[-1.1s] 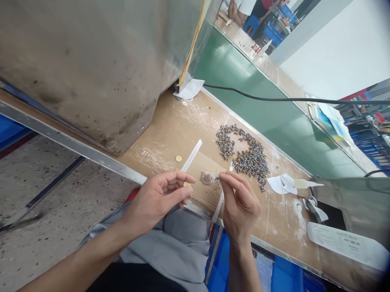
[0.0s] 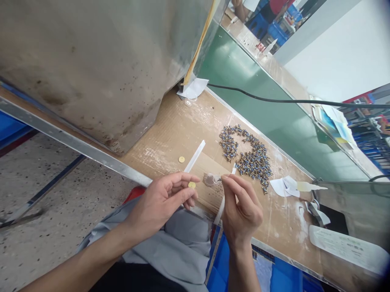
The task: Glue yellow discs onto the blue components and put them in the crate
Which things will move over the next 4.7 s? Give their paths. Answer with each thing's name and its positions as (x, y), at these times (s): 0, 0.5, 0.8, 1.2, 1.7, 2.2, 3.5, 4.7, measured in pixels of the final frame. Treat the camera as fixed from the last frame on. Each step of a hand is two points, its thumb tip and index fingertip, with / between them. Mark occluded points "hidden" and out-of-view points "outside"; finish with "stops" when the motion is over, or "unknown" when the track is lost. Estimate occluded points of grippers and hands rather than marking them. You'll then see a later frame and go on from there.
small yellow disc: (192, 186) (193, 186) (193, 185) (193, 186) (192, 186) (195, 192) (207, 209) (208, 213)
small blue metal component: (219, 179) (221, 175) (223, 174) (224, 174) (220, 172) (227, 190) (213, 209) (214, 212)
left hand: (198, 187)/(200, 180) (197, 190)/(200, 182) (198, 189)/(200, 182) (198, 190)/(201, 183) (197, 190)/(201, 183) (200, 197)/(203, 187) (213, 215)/(224, 201) (214, 221)/(223, 201)
right hand: (228, 183)/(221, 180) (228, 177)/(224, 174) (230, 176)/(225, 173) (230, 176)/(226, 173) (228, 175)/(223, 172) (232, 191)/(231, 189) (218, 212)/(217, 211) (222, 219)/(217, 219)

